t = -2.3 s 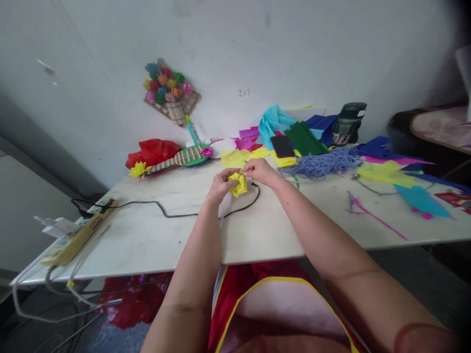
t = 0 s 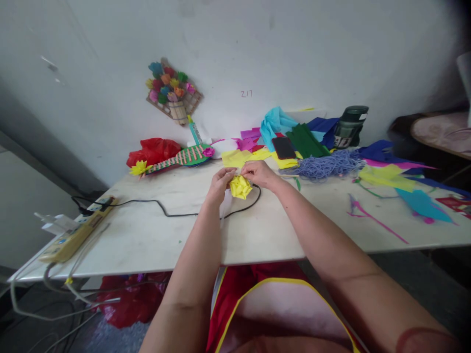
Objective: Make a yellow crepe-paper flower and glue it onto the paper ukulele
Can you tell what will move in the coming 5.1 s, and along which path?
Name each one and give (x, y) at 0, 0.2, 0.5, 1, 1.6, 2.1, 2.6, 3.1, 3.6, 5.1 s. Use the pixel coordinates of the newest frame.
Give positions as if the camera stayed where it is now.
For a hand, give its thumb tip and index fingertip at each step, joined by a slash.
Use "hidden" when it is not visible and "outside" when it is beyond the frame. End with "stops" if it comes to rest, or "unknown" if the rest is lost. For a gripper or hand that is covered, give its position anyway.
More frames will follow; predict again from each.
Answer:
left hand: (236, 173)/(236, 171) (238, 174)/(235, 172) (238, 177)/(236, 173) (239, 178)/(235, 173) (240, 179)/(237, 173) (235, 176)/(235, 175) (235, 175)/(233, 179) stops

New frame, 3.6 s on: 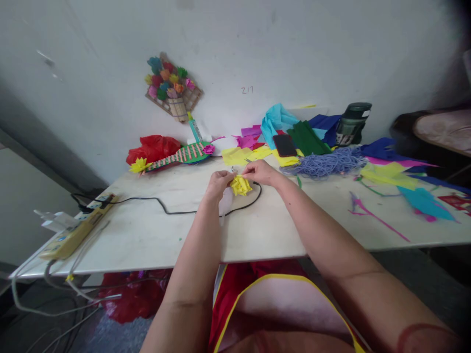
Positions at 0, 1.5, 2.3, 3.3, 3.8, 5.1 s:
left hand: (240, 173)/(233, 180) (240, 173)/(236, 179) (241, 173)/(235, 179) (238, 171)/(233, 177) (238, 180)/(237, 167) (240, 177)/(238, 168)

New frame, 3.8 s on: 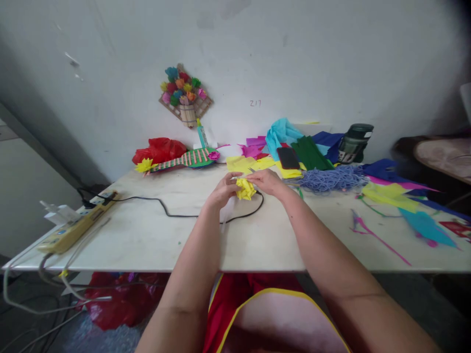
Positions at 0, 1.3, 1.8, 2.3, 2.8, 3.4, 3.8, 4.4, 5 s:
right hand: (249, 180)/(243, 179) (249, 177)/(246, 177) (249, 177)/(247, 179) (248, 176)/(247, 178) (248, 177)/(247, 179) (248, 177)/(247, 179) (248, 178)/(249, 179) (251, 175)/(260, 178) (266, 180)/(268, 182)

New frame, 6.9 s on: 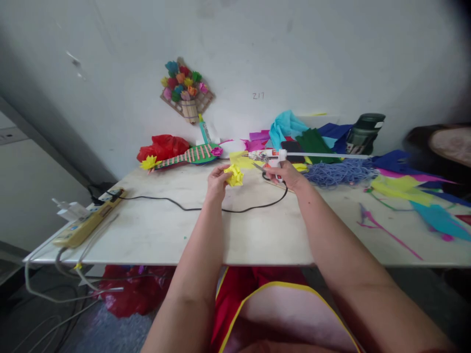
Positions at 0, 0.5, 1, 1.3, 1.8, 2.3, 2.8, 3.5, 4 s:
white hot glue gun: (271, 158) (268, 162) (267, 162) (266, 161) (266, 163) (266, 163) (267, 161) (264, 166) (248, 182)
right hand: (265, 169)/(269, 174) (261, 173)/(267, 178) (260, 173)/(267, 178) (259, 174)/(268, 178) (259, 174)/(271, 179) (260, 174)/(271, 178) (261, 173)/(271, 178) (263, 173)/(265, 167) (249, 186)/(249, 178)

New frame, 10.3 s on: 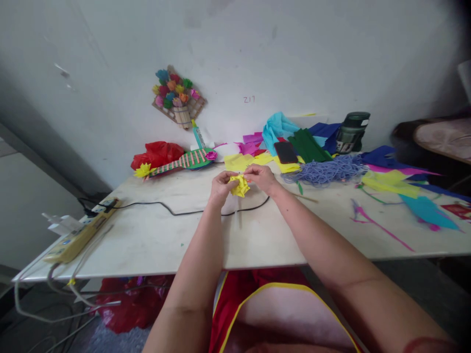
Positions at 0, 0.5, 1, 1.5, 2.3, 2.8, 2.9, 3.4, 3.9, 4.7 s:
yellow crepe-paper flower: (240, 185) (240, 185) (237, 184) (238, 182) (240, 179) (234, 172) (233, 170) (228, 168) (232, 163) (253, 163)
green paper ukulele with stick lattice: (188, 160) (188, 160) (188, 160) (188, 160) (188, 160) (188, 160) (188, 160) (191, 158) (197, 159) (214, 163)
left hand: (240, 181)/(237, 176) (240, 180)/(236, 177) (236, 179)/(229, 168) (237, 180)/(230, 169) (206, 181)/(210, 182) (201, 175)/(200, 175) (201, 173)/(200, 173) (200, 163)/(200, 163) unknown
right hand: (245, 176)/(245, 176) (245, 177)/(245, 174) (241, 175)/(239, 166) (239, 182)/(237, 171) (243, 178)/(243, 168) (236, 170)/(236, 161) (235, 168)/(235, 160) (230, 165)/(231, 159) (235, 160)/(237, 154) (258, 163)/(258, 159)

